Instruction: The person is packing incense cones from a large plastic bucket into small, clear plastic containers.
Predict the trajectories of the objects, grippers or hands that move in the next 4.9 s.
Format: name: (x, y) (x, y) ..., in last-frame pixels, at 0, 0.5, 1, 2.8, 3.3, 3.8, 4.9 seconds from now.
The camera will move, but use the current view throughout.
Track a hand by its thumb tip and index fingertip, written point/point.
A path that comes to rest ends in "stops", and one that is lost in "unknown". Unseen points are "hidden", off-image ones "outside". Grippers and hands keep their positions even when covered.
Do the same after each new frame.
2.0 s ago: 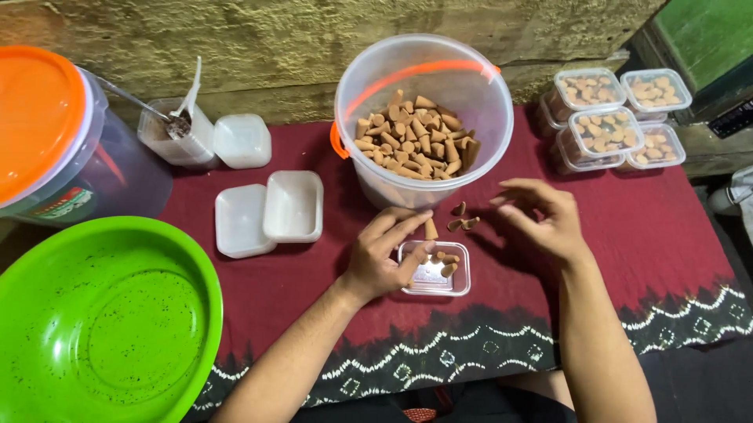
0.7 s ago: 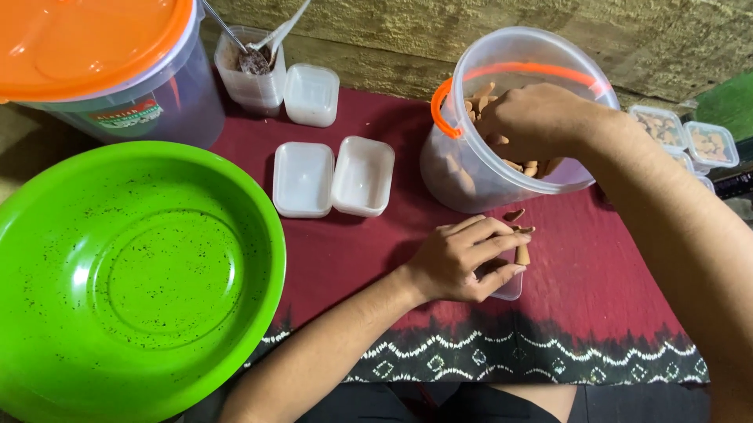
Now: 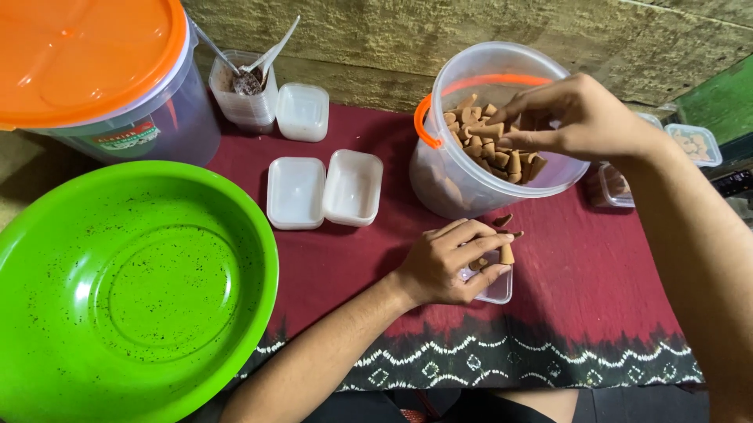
brown incense cone: (507, 254) (508, 256) (504, 258) hidden hidden hidden (492, 233)
right hand: (508, 143)/(496, 123) (477, 169)/(467, 156) (470, 170)/(466, 166) (525, 157)/(511, 140) (441, 158)/(461, 160) (483, 131)/(481, 136) (527, 159)/(532, 150)

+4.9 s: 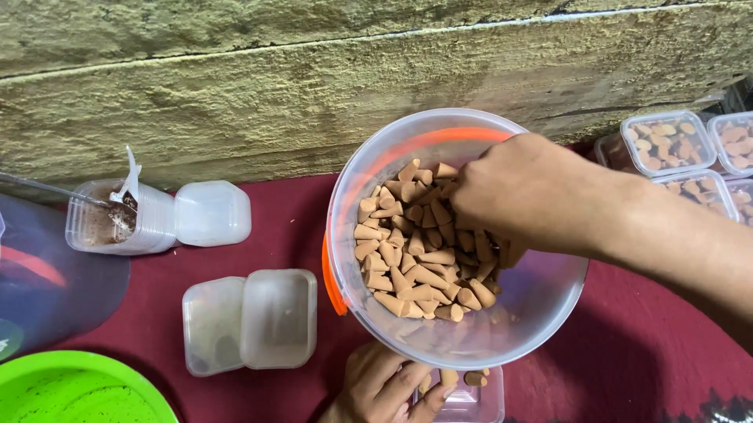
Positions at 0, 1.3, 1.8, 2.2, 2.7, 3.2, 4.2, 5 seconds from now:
brown incense cone: (448, 377) (458, 421) outside (460, 412) (468, 402) (442, 392) (457, 394) (459, 405)
brown incense cone: hidden (471, 244) (528, 414) (478, 319) (458, 330) (484, 341) (466, 395) (470, 398)
left hand: (445, 382)/(436, 356) (456, 419)/(452, 393) outside/(452, 411) (461, 416)/(459, 402) (465, 402)/(472, 389) (456, 394)/(440, 390) (452, 395)/(460, 398) (457, 407)/(461, 410)
right hand: (500, 225)/(503, 216) (477, 286)/(453, 266) outside (488, 360)/(492, 328) (469, 368)/(469, 341) (490, 376)/(499, 360) outside (503, 373)/(493, 371)

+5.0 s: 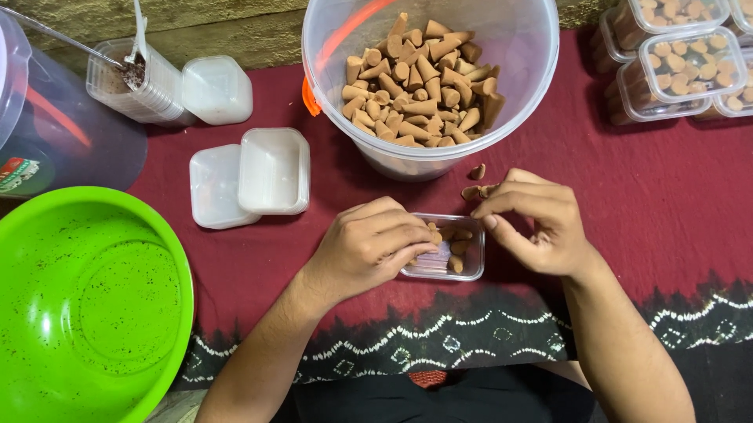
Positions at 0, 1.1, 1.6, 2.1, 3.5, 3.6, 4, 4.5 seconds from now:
brown incense cone: hidden hidden hidden hidden hidden hidden (581, 95) (512, 238)
brown incense cone: hidden hidden hidden hidden hidden hidden (557, 109) (492, 241)
left hand: (434, 241)/(437, 240) (452, 263)/(455, 251) (467, 296)/(462, 251) (470, 294)/(462, 251) (476, 152)/(474, 143) (459, 132)/(459, 121) (554, 130)/(607, 83) (494, 241)/(515, 230)
right hand: (483, 220)/(474, 221) (487, 203)/(478, 207) (488, 196)/(479, 201) (498, 172)/(486, 173) (540, 145)/(535, 141) (540, 145)/(535, 142) (546, 164)/(537, 164) (508, 248)/(507, 220)

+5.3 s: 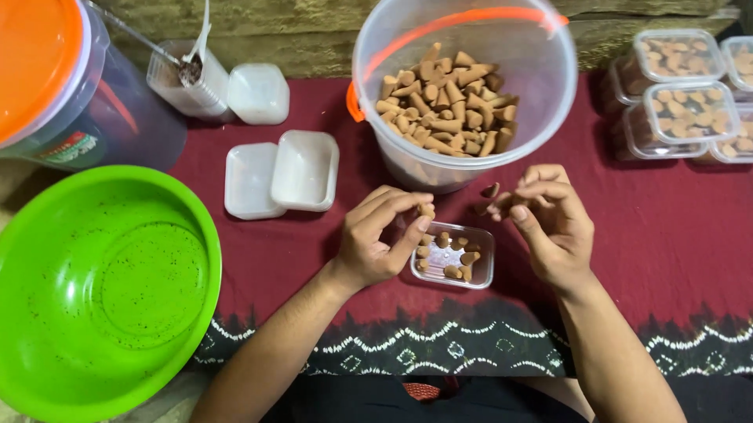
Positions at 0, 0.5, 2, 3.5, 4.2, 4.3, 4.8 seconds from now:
brown incense cone: (505, 206) (438, 255) hidden hidden hidden hidden hidden
brown incense cone: (426, 211) (425, 213) (438, 257) hidden hidden hidden hidden
left hand: (430, 219)/(432, 199) (431, 218)/(430, 198) (450, 242)/(451, 238) (446, 250)/(449, 240) (416, 198)/(418, 192) (414, 197)/(418, 190) (499, 119)/(507, 108)
right hand: (520, 208)/(518, 191) (442, 265)/(447, 258) (480, 213)/(479, 212) (491, 209)/(489, 208) (491, 197)/(488, 196) (500, 186)/(496, 186) (531, 168)/(527, 168)

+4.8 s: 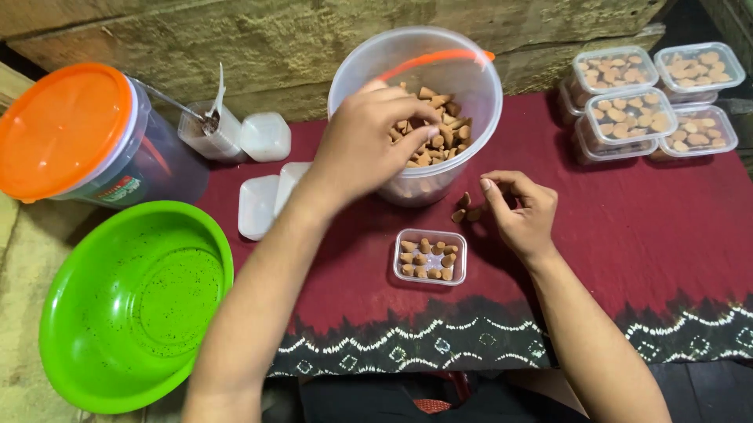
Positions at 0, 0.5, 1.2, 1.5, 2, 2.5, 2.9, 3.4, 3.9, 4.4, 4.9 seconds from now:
brown incense cone: hidden hidden hidden hidden hidden hidden hidden hidden (399, 162) (425, 223) (411, 217)
brown incense cone: hidden hidden hidden hidden hidden hidden hidden hidden (414, 174) (443, 222) (468, 207)
left hand: (433, 137)/(436, 128) (425, 185)/(434, 179) (437, 187)/(454, 175) (419, 192)/(424, 178) (430, 184)/(421, 172) (434, 188)/(431, 184) (436, 186)/(434, 180) (425, 176)/(430, 168) (423, 175)/(424, 148) (439, 229)/(440, 212) (415, 225)/(409, 208)
right hand: (487, 176)/(484, 176) (494, 176)/(492, 173) (490, 178)/(489, 174) (489, 179)/(489, 175) (487, 179)/(485, 176) (492, 178)/(490, 176) (492, 178)/(491, 175) (491, 178)/(491, 176) (484, 189)/(480, 187) (443, 231)/(444, 215) (465, 214)/(472, 201)

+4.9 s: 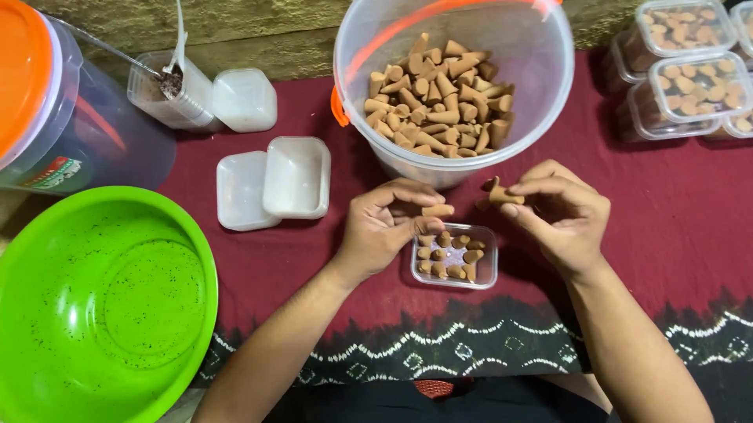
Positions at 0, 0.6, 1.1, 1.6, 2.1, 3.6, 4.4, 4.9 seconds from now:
brown incense cone: (438, 210) (449, 232) (461, 227) (465, 234) (465, 243) (453, 237) (460, 234) (448, 227)
brown incense cone: (505, 196) (470, 231) (472, 222) (477, 233) (477, 241) (467, 235) (474, 228) (473, 231)
left hand: (444, 221)/(436, 199) (467, 253)/(444, 233) (465, 238)/(458, 230) (465, 245)/(464, 240) (471, 254)/(461, 245) (462, 242)/(445, 243) (463, 238)/(452, 240) (452, 228)/(451, 223)
right hand: (501, 205)/(512, 190) (473, 236)/(478, 215) (474, 233)/(475, 200) (473, 248)/(476, 214) (474, 255)/(476, 228) (470, 245)/(471, 217) (470, 238)/(479, 217) (473, 231)/(485, 222)

